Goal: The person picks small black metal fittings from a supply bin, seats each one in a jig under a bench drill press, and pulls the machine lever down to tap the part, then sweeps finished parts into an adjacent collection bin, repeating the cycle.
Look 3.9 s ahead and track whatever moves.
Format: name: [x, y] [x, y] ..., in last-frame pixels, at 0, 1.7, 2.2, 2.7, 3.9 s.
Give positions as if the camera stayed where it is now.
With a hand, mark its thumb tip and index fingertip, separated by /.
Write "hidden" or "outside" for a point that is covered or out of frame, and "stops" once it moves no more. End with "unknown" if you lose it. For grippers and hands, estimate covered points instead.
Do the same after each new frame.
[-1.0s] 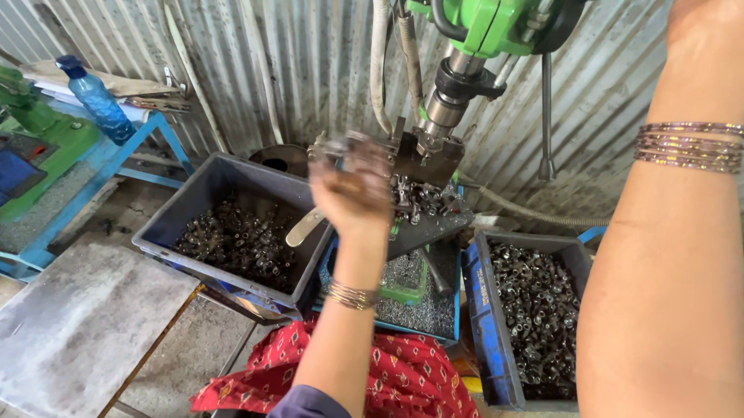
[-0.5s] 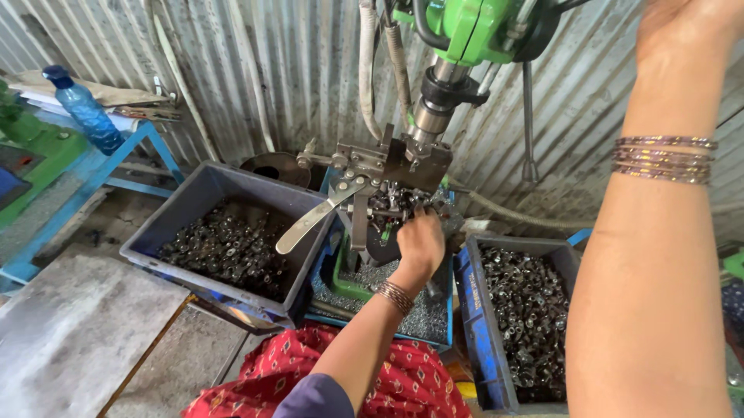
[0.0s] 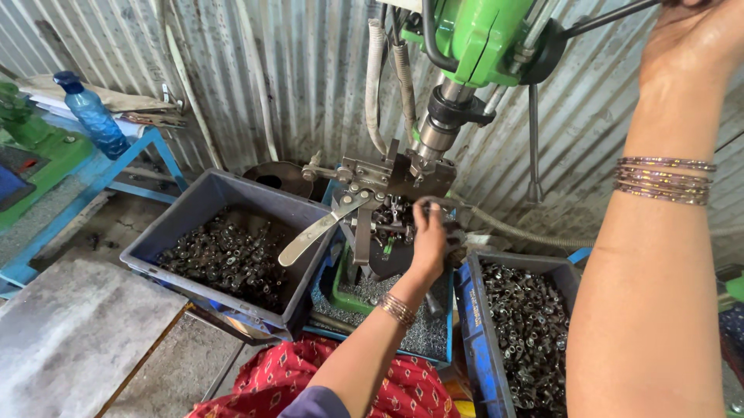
black drill press feed lever: [614, 14] [624, 35] [618, 58] hidden [602, 73]
flat steel jig clamp handle: [310, 237] [321, 180] stops
small black metal fitting: [428, 207] [414, 200] stops
left hand: [436, 205]/[428, 197] [352, 184]/[339, 160] [352, 180]/[340, 160] [348, 181]/[338, 161] [344, 179]/[335, 161]
right hand: outside [740, 27]/[722, 26] [704, 93]/[689, 77] unknown

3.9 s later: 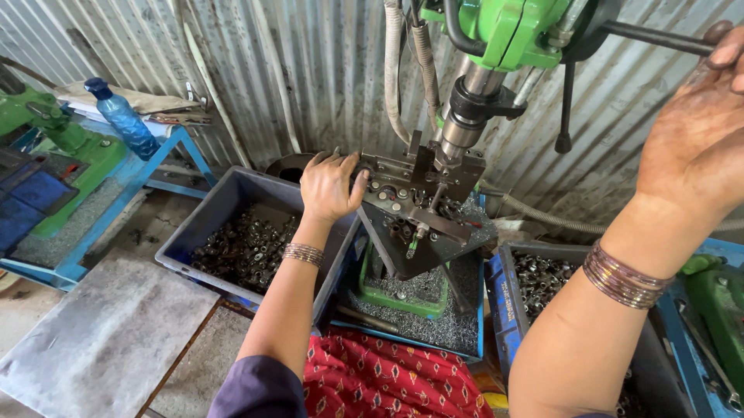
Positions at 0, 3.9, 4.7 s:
black drill press feed lever: [660, 38] outside outside
flat steel jig clamp handle: [337, 175] [336, 236] [336, 236]
small black metal fitting: hidden [459, 202] [438, 188]
left hand: [366, 172]/[356, 153] [444, 201]/[443, 190] [424, 179]/[426, 178]
right hand: outside/[723, 97] outside outside

